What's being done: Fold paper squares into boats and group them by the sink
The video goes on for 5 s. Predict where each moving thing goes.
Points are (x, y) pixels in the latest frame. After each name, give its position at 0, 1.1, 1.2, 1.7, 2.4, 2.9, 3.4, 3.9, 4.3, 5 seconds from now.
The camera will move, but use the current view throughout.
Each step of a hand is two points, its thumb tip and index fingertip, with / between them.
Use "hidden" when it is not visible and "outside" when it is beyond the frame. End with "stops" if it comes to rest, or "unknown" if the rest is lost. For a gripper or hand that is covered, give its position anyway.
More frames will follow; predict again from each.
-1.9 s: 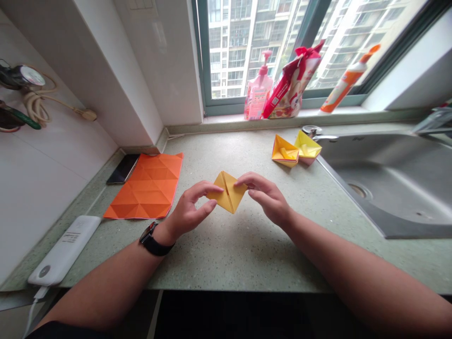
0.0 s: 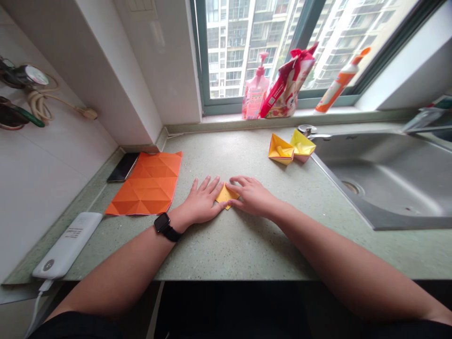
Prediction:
yellow origami paper boat: (226, 196) (225, 194) (226, 194) (226, 197) (227, 192) (227, 191) (227, 179) (231, 168) (232, 171) (233, 179)
left hand: (227, 203)/(226, 184) (221, 198)/(220, 184) (222, 199)/(221, 186) (224, 187)/(223, 191) (227, 192)/(228, 194) (226, 193)/(227, 195) (206, 174)/(207, 175) (197, 167)/(198, 170) (219, 187)/(215, 172) (216, 185)/(217, 187)
right hand: (228, 202)/(223, 186) (226, 203)/(225, 185) (227, 200)/(226, 186) (233, 189)/(230, 192) (234, 191)/(235, 196) (236, 192)/(235, 197) (250, 171)/(251, 173) (264, 159)/(265, 161) (258, 164)/(258, 166) (244, 181)/(247, 173)

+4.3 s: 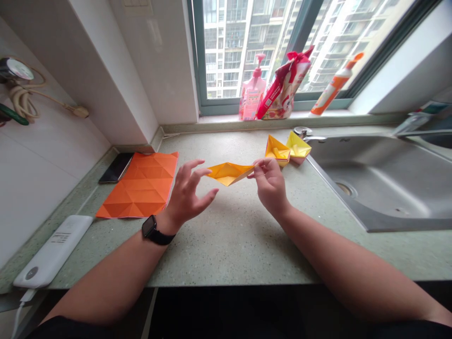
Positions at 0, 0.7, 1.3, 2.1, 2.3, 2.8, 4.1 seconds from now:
yellow origami paper boat: (229, 173) (229, 181) (232, 186) (223, 198) stops
left hand: (215, 189)/(212, 174) (212, 187)/(213, 189) (219, 191)/(217, 194) (216, 190)/(209, 202) (214, 191)/(213, 194) (220, 195)/(221, 180) (217, 191)/(220, 178)
right hand: (254, 166)/(255, 168) (241, 184)/(244, 175) (235, 184)/(235, 186) (223, 200)/(222, 183) (222, 203)/(222, 184) (221, 204)/(222, 183) (223, 211)/(217, 210)

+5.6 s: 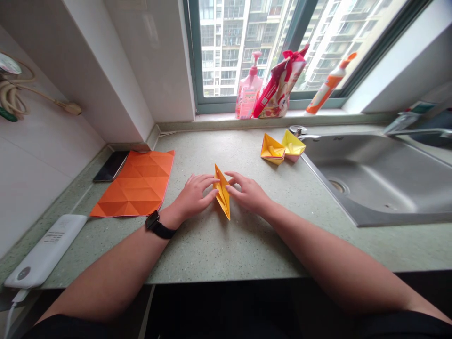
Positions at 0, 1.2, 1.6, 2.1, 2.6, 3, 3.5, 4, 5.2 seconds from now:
yellow origami paper boat: (222, 192) (218, 188) (213, 179) (212, 176) (214, 176) (234, 149) (328, 158) (301, 174) (299, 175)
left hand: (217, 191)/(221, 184) (206, 184)/(212, 186) (200, 180)/(207, 175) (200, 177)/(204, 170) (202, 178)/(207, 171) (198, 171)/(199, 163) (203, 175)/(207, 168) (206, 176)/(209, 175) (210, 181)/(198, 192)
right hand: (226, 188)/(222, 176) (227, 186)/(223, 189) (222, 201)/(217, 196) (226, 193)/(226, 191) (229, 192)/(228, 196) (249, 169)/(244, 174) (338, 183)/(329, 183) (314, 189)/(307, 190) (206, 168)/(207, 174)

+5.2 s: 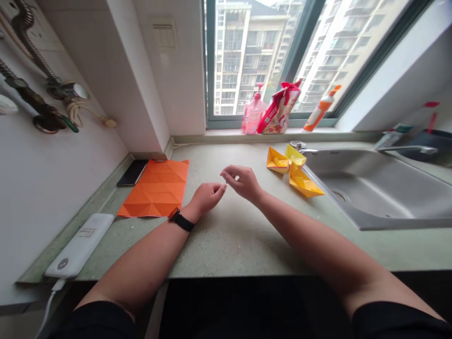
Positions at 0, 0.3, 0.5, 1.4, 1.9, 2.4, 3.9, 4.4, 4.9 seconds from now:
creased orange paper sheet: (157, 187) (157, 187) (157, 187) (163, 185) (163, 185) (163, 185) (232, 191) stops
left hand: (226, 186)/(214, 196) (226, 187)/(214, 197) (230, 189)/(219, 202) (176, 213)/(175, 209) (178, 214)/(175, 214) (175, 213)/(173, 216) (268, 226)/(264, 219) (254, 251)/(264, 228) (257, 253)/(266, 228)
right hand: (223, 174)/(223, 180) (222, 178)/(222, 185) (221, 181)/(222, 187) (220, 181)/(221, 187) (220, 181)/(221, 187) (220, 181)/(221, 187) (243, 164)/(238, 171) (225, 197)/(217, 192) (210, 183)/(205, 171)

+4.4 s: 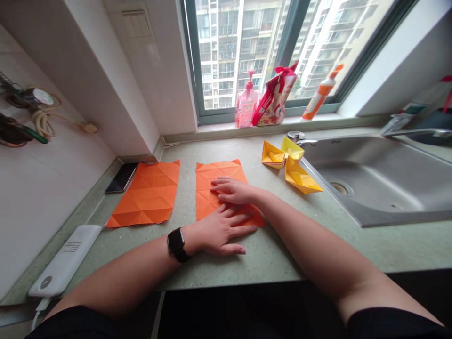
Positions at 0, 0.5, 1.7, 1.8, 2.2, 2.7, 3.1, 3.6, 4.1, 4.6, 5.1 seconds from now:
creased orange paper sheet: (225, 192) (223, 189) (221, 192) (221, 192) (222, 192) (223, 192) (222, 191) (224, 192) (222, 194) (226, 191) (219, 177)
left hand: (246, 255)/(257, 229) (249, 258)/(259, 230) (247, 262)/(259, 230) (247, 261)/(259, 230) (248, 260)/(258, 229) (243, 241)/(250, 217) (235, 222)/(231, 223) (207, 219)/(218, 209) (194, 202)/(201, 199) (192, 199)/(208, 198) (194, 185)/(196, 184)
right hand: (217, 198)/(209, 193) (202, 183)/(197, 171) (199, 183)/(192, 173) (199, 177)/(194, 167) (224, 159)/(224, 146) (232, 179)/(226, 175) (233, 181)/(227, 178) (233, 184)/(228, 178) (234, 184)/(229, 179) (238, 179)/(231, 178) (240, 187)/(232, 181)

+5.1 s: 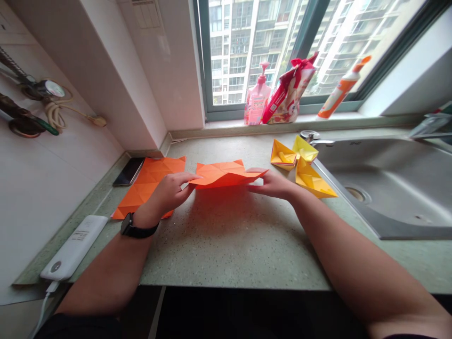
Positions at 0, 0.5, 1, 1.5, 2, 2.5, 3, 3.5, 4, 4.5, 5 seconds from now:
creased orange paper sheet: (225, 176) (225, 185) (226, 185) (223, 188) (222, 188) (221, 189) (222, 188) (222, 189) (225, 188) stops
left hand: (198, 183)/(201, 182) (197, 179)/(194, 180) (218, 200)/(219, 186) (220, 204)/(224, 193) (223, 214)/(230, 213) (205, 215)/(200, 221) (216, 209)/(221, 206) (215, 216)/(216, 216) (202, 215)/(194, 222) (202, 203)/(190, 211) (224, 216)/(228, 212)
right hand: (246, 187)/(238, 180) (245, 181)/(238, 171) (246, 177)/(245, 158) (232, 201)/(225, 190) (231, 203)/(225, 189) (231, 204)/(225, 189) (230, 205)/(224, 189) (235, 207)/(230, 182) (253, 203)/(245, 173) (254, 188)/(247, 169) (245, 182)/(238, 180)

